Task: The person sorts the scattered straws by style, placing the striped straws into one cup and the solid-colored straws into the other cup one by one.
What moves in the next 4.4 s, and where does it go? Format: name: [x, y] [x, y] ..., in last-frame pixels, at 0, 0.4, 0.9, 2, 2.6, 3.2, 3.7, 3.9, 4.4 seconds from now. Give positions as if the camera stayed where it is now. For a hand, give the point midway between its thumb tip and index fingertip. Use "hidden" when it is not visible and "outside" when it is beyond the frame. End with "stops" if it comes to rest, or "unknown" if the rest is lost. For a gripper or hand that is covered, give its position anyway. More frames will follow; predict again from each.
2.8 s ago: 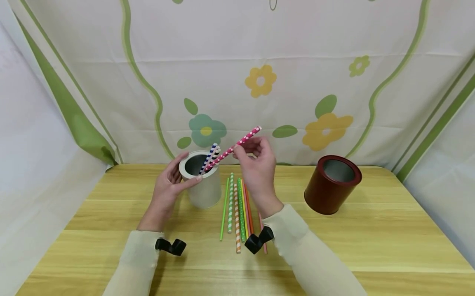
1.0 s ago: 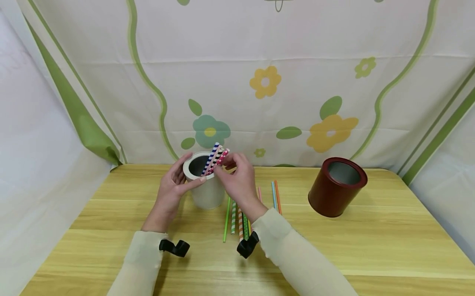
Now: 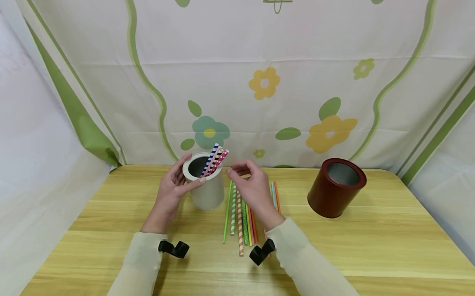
green polka-dot straw: [245, 214] [245, 214] [245, 214] [245, 214] [244, 214] [247, 211] [249, 209] [252, 204] [255, 190]
right hand: [228, 169] [242, 173] [248, 180] [243, 201] [241, 203] [241, 205] [244, 196] [246, 192] [254, 178]

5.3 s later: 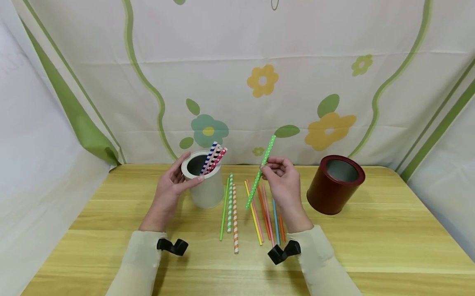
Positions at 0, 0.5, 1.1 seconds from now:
green polka-dot straw: [260, 172] [261, 171] [263, 151]
right hand: [265, 164] [266, 163] [269, 145]

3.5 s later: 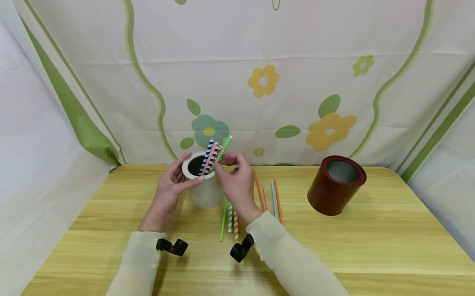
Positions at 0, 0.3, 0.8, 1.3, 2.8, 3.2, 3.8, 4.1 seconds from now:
right hand: [218, 160] [217, 161] [219, 161] [235, 165] [235, 197] [233, 201] stops

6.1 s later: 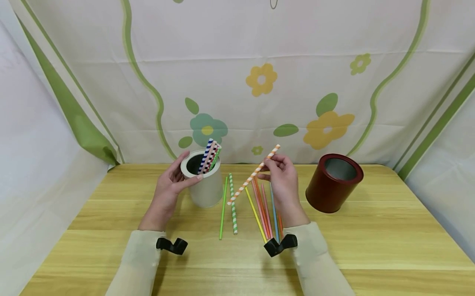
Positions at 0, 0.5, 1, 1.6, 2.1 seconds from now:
orange and white striped straw: [254, 174] [257, 167] [263, 157] [256, 151] [232, 151]
right hand: [267, 159] [274, 153] [283, 147] [274, 144] [244, 144]

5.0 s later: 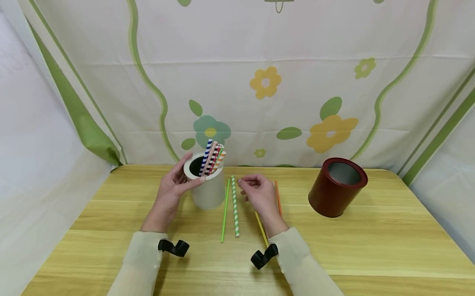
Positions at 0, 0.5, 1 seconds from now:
right hand: [239, 182] [235, 196] [235, 203]

